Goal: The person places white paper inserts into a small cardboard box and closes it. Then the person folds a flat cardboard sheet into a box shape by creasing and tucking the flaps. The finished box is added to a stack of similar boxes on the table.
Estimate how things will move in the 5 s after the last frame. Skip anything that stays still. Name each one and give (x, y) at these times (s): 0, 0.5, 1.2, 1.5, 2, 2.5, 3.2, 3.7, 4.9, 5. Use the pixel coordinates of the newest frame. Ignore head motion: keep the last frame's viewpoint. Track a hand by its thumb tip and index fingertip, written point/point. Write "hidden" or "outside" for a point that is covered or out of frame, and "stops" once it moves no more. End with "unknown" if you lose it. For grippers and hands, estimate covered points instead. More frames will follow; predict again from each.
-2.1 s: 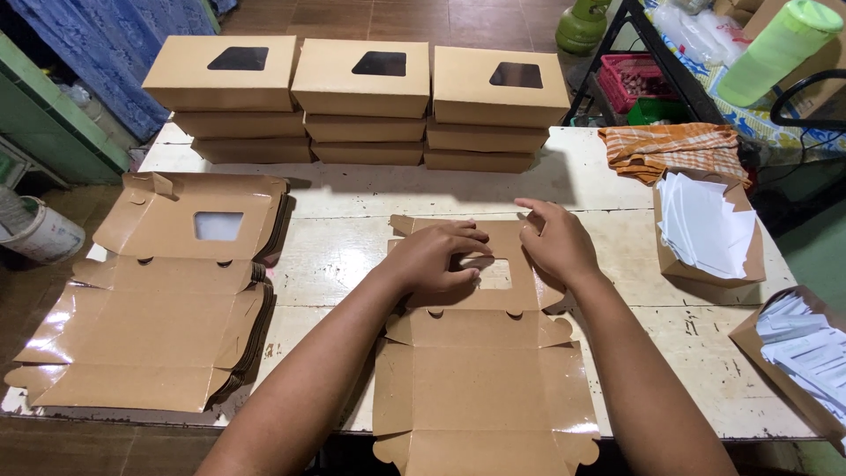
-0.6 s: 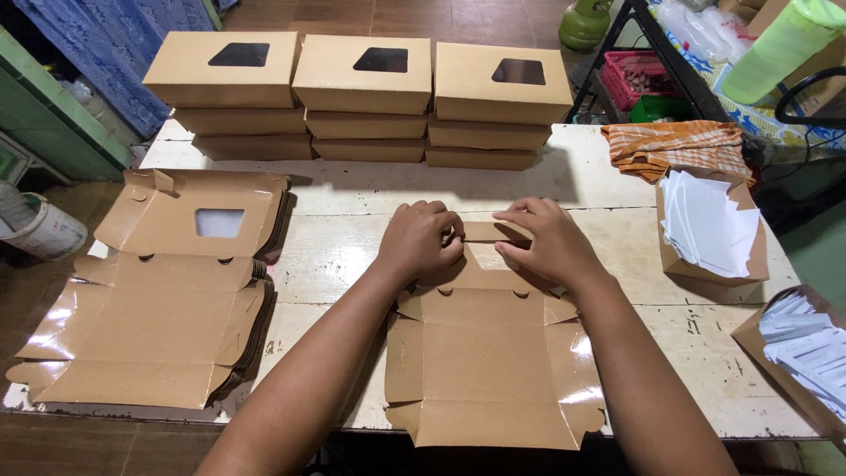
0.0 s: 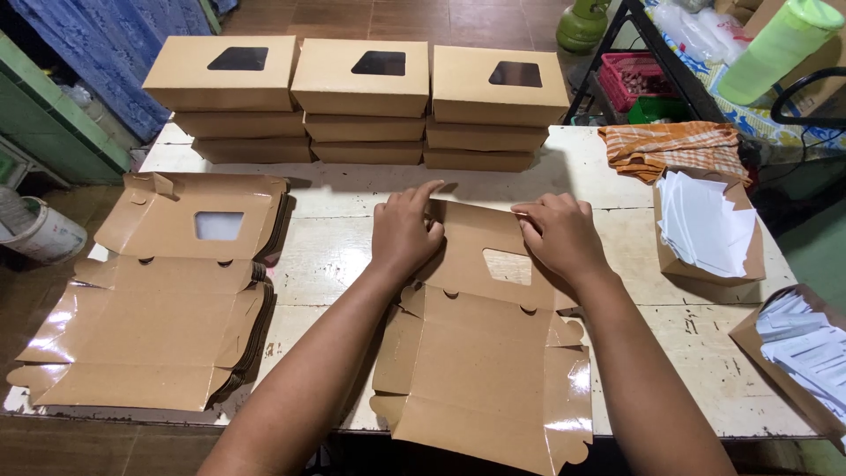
brown cardboard box blank with window: (485, 328) (485, 329) (485, 329) (485, 329) (485, 327) (486, 325) (486, 323) (481, 317) (492, 294) (491, 295)
left hand: (434, 227)/(440, 183) (449, 235)/(466, 189) (453, 235)/(463, 226) (442, 218)/(444, 198) (428, 210)/(418, 158) (454, 245)/(463, 206) (465, 287)/(467, 239) (433, 252)/(456, 212) (465, 269)/(480, 238) (463, 263)/(481, 230)
right hand: (524, 223)/(515, 212) (522, 231)/(508, 216) (517, 235)/(502, 215) (497, 240)/(501, 219) (478, 289)/(474, 242) (484, 283)/(486, 236) (484, 283)/(485, 234) (474, 310)/(464, 250) (481, 262)/(497, 238) (482, 263)/(494, 240)

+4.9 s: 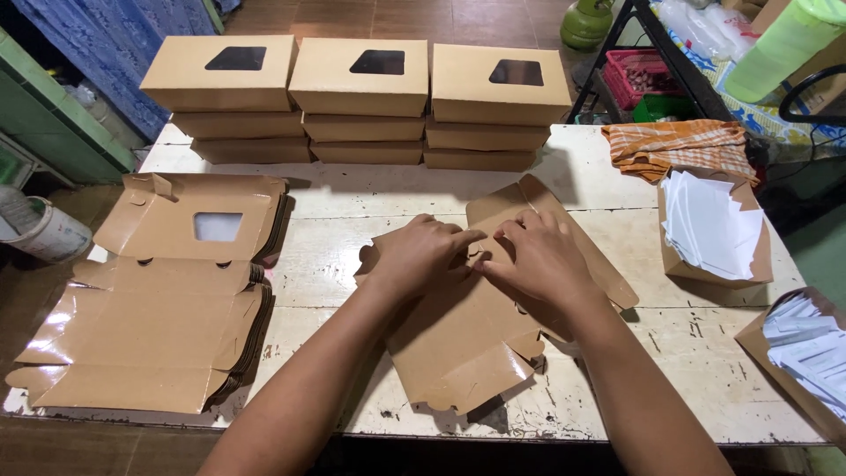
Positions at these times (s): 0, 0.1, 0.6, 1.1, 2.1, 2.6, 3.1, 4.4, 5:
brown cardboard box blank with window: (492, 296) (491, 297) (491, 296) (502, 285) (509, 275) (511, 275) (509, 272) stops
left hand: (464, 271)/(479, 239) (462, 265)/(481, 231) (452, 239)/(461, 195) (454, 236)/(467, 189) (466, 258)/(481, 223) (434, 228)/(459, 187) (429, 223)/(431, 178) (408, 220)/(416, 220) (412, 216)/(409, 210)
right hand: (481, 264)/(497, 239) (481, 264)/(494, 241) (468, 304)/(465, 248) (463, 282)/(480, 226) (474, 269)/(501, 221) (477, 272)/(496, 209) (466, 313)/(454, 242) (468, 294)/(472, 234) (469, 305)/(469, 238)

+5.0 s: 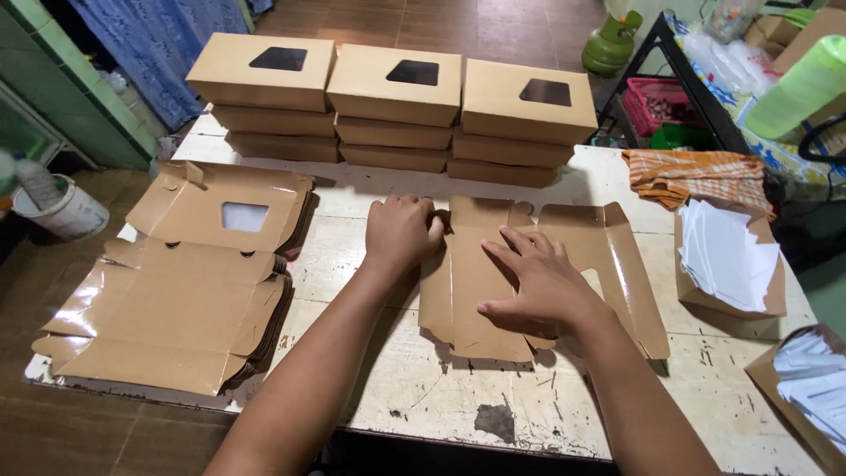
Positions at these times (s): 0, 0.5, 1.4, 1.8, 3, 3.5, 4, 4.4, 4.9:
brown cardboard box blank with window: (524, 279) (531, 281) (542, 286) (540, 286) (539, 272) (542, 276) (542, 270) (568, 274) (574, 271)
left hand: (431, 223)/(428, 216) (436, 213)/(433, 180) (464, 268)/(489, 239) (464, 263)/(484, 258) (487, 246)/(494, 244) (483, 275)/(488, 272) (486, 274)/(473, 275) (499, 288)/(514, 268) (499, 276)/(527, 243)
right hand: (483, 313)/(486, 248) (481, 321)/(480, 254) (502, 290)/(494, 252) (506, 286)/(497, 254) (512, 280)/(515, 249) (513, 275)/(516, 249) (536, 301)/(538, 280) (536, 306)/(538, 288) (508, 271)/(512, 257)

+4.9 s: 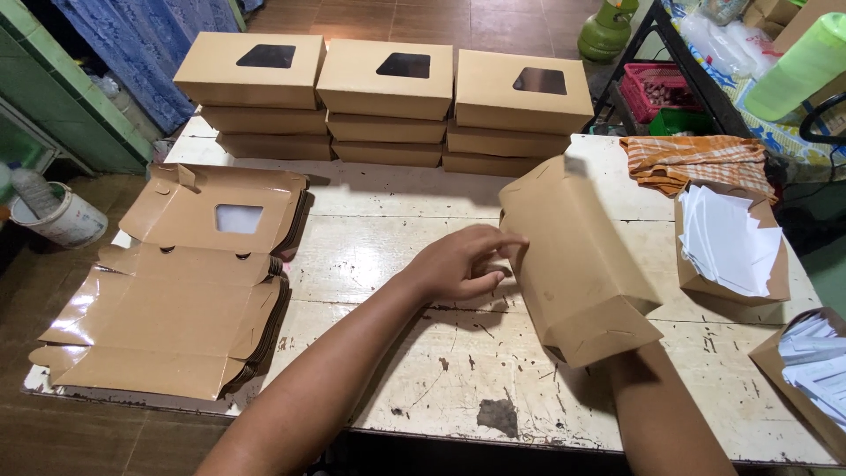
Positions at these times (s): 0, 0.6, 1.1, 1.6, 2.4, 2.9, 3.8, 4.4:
brown cardboard box blank with window: (576, 264) (533, 309) (498, 337) (503, 330) (484, 319) (523, 323) (466, 296) (446, 299)
left hand: (500, 273)/(528, 238) (424, 187)/(432, 160) (475, 257)/(493, 198) (450, 260)/(473, 189) (438, 235)/(445, 224) (492, 310)/(515, 238) (476, 296)/(471, 257) (498, 247)/(498, 209)
right hand: (510, 266)/(514, 251) (475, 304)/(483, 263) (478, 366)/(443, 317) (515, 327)/(497, 295) (495, 321)/(493, 299) (507, 318)/(510, 307) (541, 250)/(546, 226) (524, 242)/(526, 238)

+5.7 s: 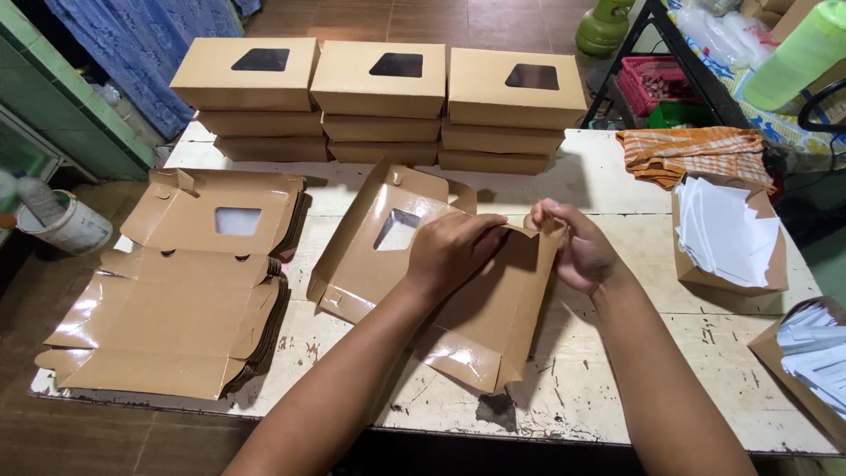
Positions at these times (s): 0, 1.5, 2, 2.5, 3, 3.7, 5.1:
brown cardboard box blank with window: (439, 275) (435, 277) (430, 276) (428, 277) (424, 277) (459, 261) (430, 233)
left hand: (496, 230)/(500, 220) (497, 236)/(502, 228) (489, 229)/(496, 218) (489, 229)/(499, 220) (493, 227)/(496, 221) (522, 374)/(522, 318) (475, 251)/(485, 248)
right hand: (550, 200)/(535, 216) (555, 202)/(532, 188) (510, 221)/(491, 211) (513, 248)/(492, 202) (499, 227)/(491, 208) (558, 198)/(553, 194) (518, 256)/(511, 256)

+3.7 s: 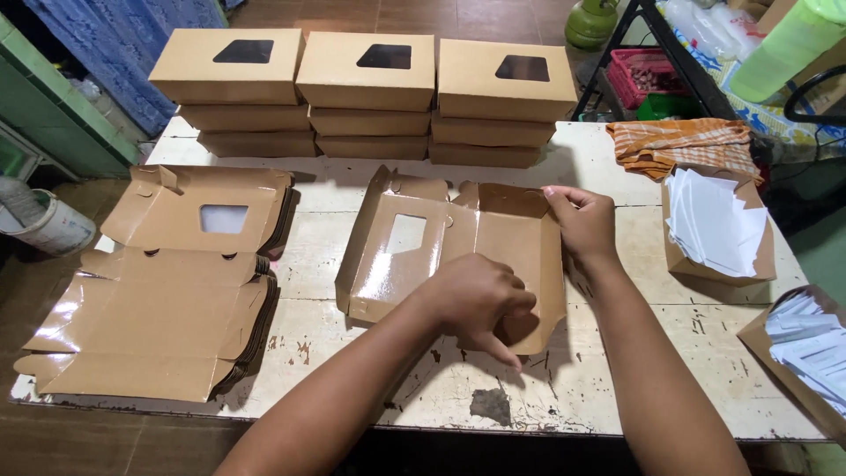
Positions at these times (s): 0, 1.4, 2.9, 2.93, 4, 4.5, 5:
brown cardboard box blank with window: (452, 257) (423, 229) (414, 232) (415, 232) (413, 235) (407, 227) (428, 161)
left hand: (517, 369)/(516, 313) (469, 246)/(478, 243) (472, 245)/(479, 243) (472, 245)/(480, 243) (474, 253)/(477, 253) (527, 353)/(544, 344) (422, 249)/(482, 260)
right hand: (551, 191)/(546, 188) (512, 251)/(505, 251) (488, 254)/(501, 231) (488, 254)/(500, 229) (485, 254)/(483, 232) (504, 253)/(506, 252) (544, 245)/(555, 246)

